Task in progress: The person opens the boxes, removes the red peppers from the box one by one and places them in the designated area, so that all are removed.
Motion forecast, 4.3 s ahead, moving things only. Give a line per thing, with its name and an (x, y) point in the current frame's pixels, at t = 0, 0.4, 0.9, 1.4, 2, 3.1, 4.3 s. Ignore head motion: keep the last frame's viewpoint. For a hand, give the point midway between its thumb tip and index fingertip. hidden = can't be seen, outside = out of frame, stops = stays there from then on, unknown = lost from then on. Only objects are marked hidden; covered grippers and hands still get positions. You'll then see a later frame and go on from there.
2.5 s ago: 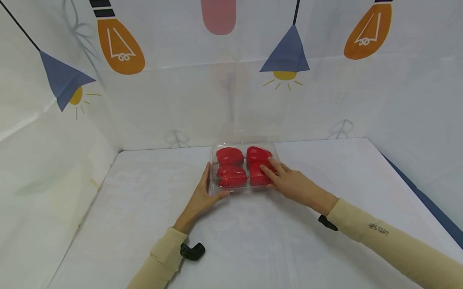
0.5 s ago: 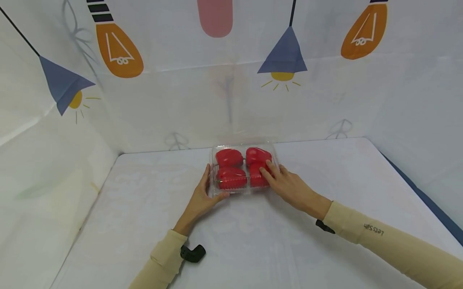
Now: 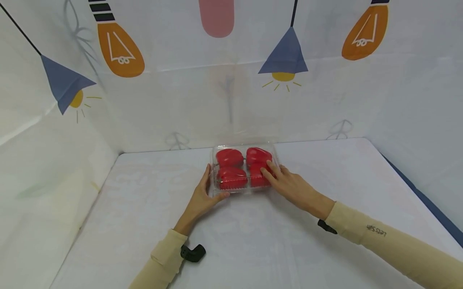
clear plastic clamshell box: (246, 168) (246, 167) (245, 167) (247, 164) (247, 161) (245, 153) (245, 152)
right hand: (274, 182) (272, 180) (275, 173) (281, 158) (282, 139) (274, 129) unknown

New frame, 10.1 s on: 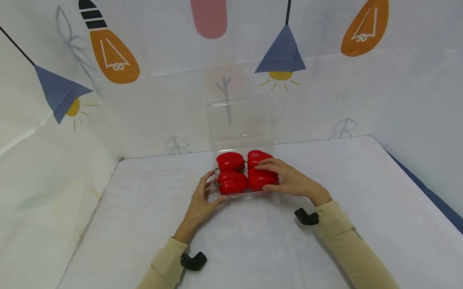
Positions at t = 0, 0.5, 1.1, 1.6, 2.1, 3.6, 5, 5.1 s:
red bell pepper: (263, 179) (262, 180) (262, 179) (263, 178) (265, 175) (276, 156) (285, 146) (286, 146)
right hand: (260, 182) (261, 183) (261, 182) (264, 182) (266, 176) (281, 153) (297, 142) (297, 143)

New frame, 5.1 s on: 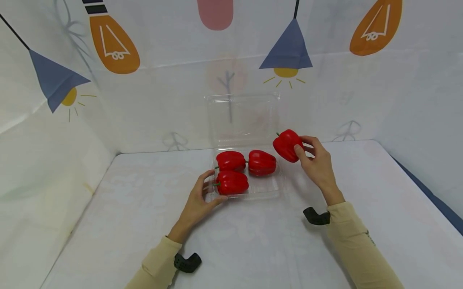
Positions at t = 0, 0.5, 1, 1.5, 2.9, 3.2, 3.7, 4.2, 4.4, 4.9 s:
red bell pepper: (289, 145) (293, 145) (296, 149) (296, 153) stops
right hand: (301, 143) (307, 142) (308, 145) (309, 149) (306, 152) (307, 153) (308, 153) (312, 151) (313, 150) (308, 147)

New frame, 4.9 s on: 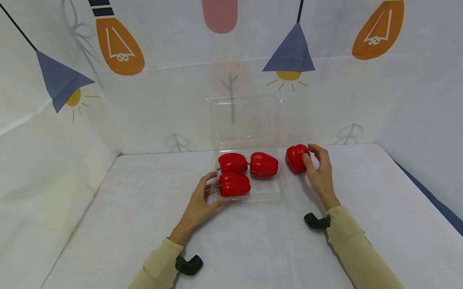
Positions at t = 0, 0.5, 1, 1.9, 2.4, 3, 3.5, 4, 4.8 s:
right hand: (310, 150) (297, 151) (283, 158) (269, 165) (263, 165) (259, 165) stops

